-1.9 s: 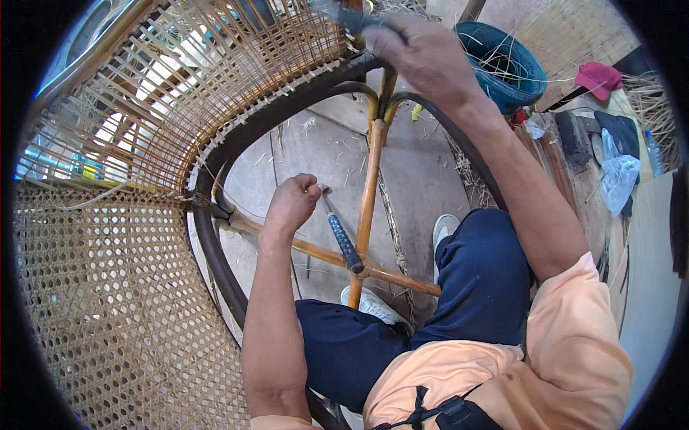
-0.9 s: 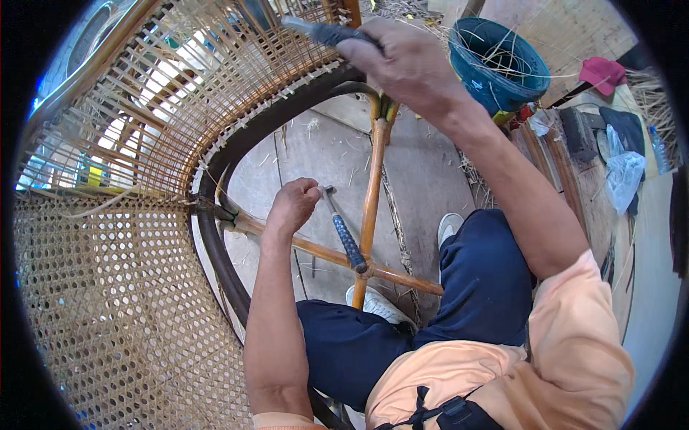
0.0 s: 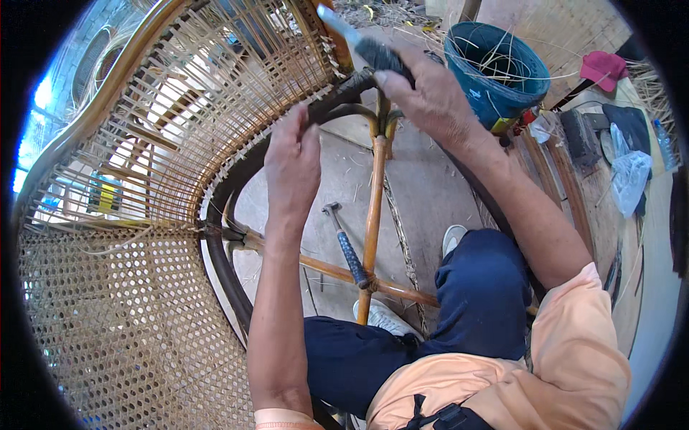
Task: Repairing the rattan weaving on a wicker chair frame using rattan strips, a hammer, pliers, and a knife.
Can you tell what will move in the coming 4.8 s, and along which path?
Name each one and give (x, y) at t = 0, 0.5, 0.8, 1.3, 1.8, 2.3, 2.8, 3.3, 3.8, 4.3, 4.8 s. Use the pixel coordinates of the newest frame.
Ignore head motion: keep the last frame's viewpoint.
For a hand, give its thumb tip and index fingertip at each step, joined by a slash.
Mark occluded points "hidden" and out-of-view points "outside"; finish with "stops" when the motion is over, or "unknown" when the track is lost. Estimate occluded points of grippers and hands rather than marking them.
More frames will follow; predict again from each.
knife with black wrapped handle: (371, 51) (340, 63) (331, 56) (350, 64) (348, 62) (344, 55) (344, 61) (355, 54) (356, 51) (566, 112) (610, 244)
left hand: (315, 131)/(305, 113) (314, 76)/(292, 53) (308, 79)/(293, 58) (307, 74)/(296, 52) (314, 74)/(296, 52) (310, 66)/(295, 47) (299, 43)/(309, 27) (299, 33)/(293, 30) (300, 29)/(288, 29) (292, 122)/(292, 114) (328, 179)/(329, 173)
right hand: (378, 72)/(385, 62) (357, 76)/(363, 76) (349, 70)/(351, 71) (367, 79)/(370, 80) (365, 73)/(365, 72) (365, 74)/(364, 55) (366, 80)/(363, 62) (372, 68)/(372, 57) (374, 64)/(371, 54) (570, 129)/(571, 122) (606, 254)/(613, 248)

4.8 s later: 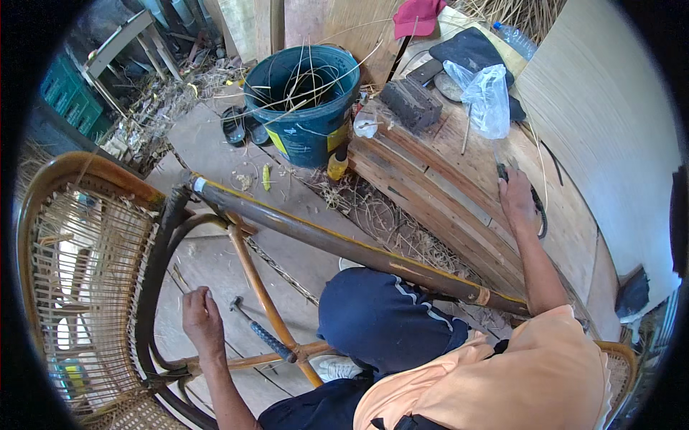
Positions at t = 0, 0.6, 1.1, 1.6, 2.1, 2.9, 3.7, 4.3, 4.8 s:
long thin rattan strip: (540, 161) (540, 161) (540, 161) (536, 181) (533, 160) hidden (233, 300) (237, 251) (244, 194)
left hand: (206, 296)/(205, 290) (220, 312)/(219, 308) (210, 333)/(206, 329) (212, 338)/(209, 337) (214, 345)/(211, 344) (209, 314)/(209, 311) (184, 343)/(182, 328) (155, 341)/(153, 332) (169, 329)/(176, 320)
right hand: (503, 182)/(508, 171) (453, 192)/(453, 190) (451, 186)/(452, 187) (539, 175)/(540, 178) (537, 153)/(536, 158) (625, 169)/(621, 171) (161, 376)/(155, 364) (167, 331)/(163, 325) (181, 317)/(173, 315)

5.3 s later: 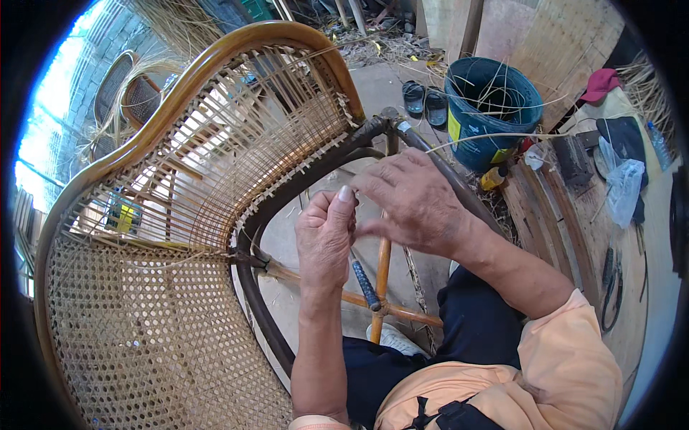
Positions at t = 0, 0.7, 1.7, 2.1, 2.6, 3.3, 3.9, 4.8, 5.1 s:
knife with black wrapped handle: (608, 263) (608, 263) (608, 263) (608, 263) (608, 263) (608, 263) (608, 263) (474, 147) (322, 124)
long thin rattan strip: (501, 134) (463, 149) (457, 140) (451, 120) (460, 118) (430, 143) stops
left hand: (347, 189)/(354, 203) (324, 177)/(326, 171) (343, 199)/(344, 189) (352, 199)/(349, 193) (348, 201)/(344, 197) (233, 213)/(232, 207) (257, 199)/(257, 194) (256, 199)/(231, 188) (248, 167)/(238, 175)
right hand: (365, 223)/(358, 190) (349, 111)/(357, 115) (345, 86)/(352, 86) (347, 83)/(357, 82) (350, 78)/(360, 75) (355, 260)/(357, 255) (605, 221)/(609, 222) (505, 157)/(493, 137) (339, 134)/(336, 116)

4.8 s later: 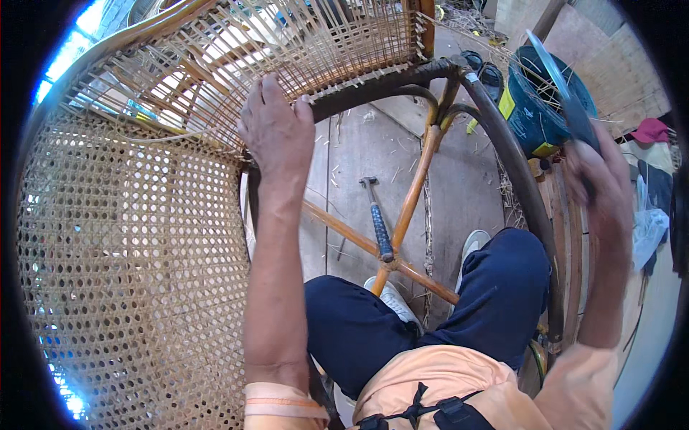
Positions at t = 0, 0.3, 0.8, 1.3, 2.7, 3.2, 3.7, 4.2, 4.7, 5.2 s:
knife with black wrapped handle: (576, 113) (430, 27) hidden hidden (401, 11) (413, 33) (426, 38) (452, 27) (442, 22) (393, 118)
left hand: (305, 94)/(278, 74) (306, 57)/(289, 66) (294, 42)/(280, 57) (291, 40)/(276, 54) (296, 40)/(277, 51) (329, 33)/(327, 21) (361, 46)/(341, 23) (368, 44)/(350, 20) (372, 105)/(362, 85) (339, 120)/(341, 135)
right hand: (592, 140)/(578, 119) (440, 41)/(437, 27) (391, 9)/(401, 17) (413, 13)/(422, 24) (404, 36)/(416, 44) (418, 43)/(428, 52) (432, 57)/(442, 64) (454, 44)/(456, 56) (441, 34)/(449, 40) (404, 122)/(412, 118)

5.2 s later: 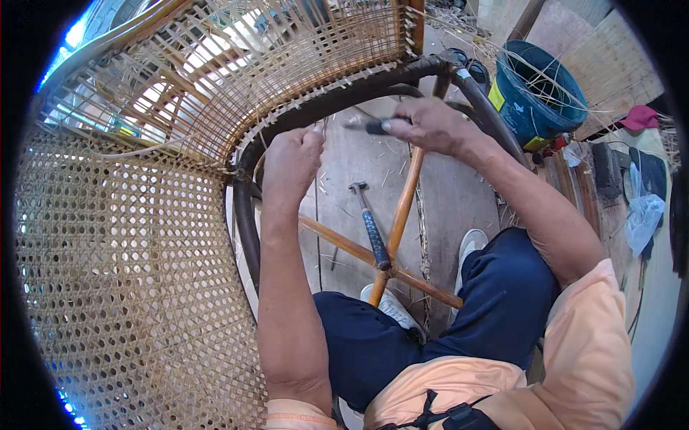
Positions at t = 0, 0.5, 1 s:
knife with black wrapped handle: (375, 127) (381, 152) (387, 177)
left hand: (319, 133)/(321, 148) (267, 106)/(254, 102) (215, 136)/(225, 149)
right hand: (386, 130)/(393, 125) (382, 194)/(383, 188) (248, 132)/(260, 120)

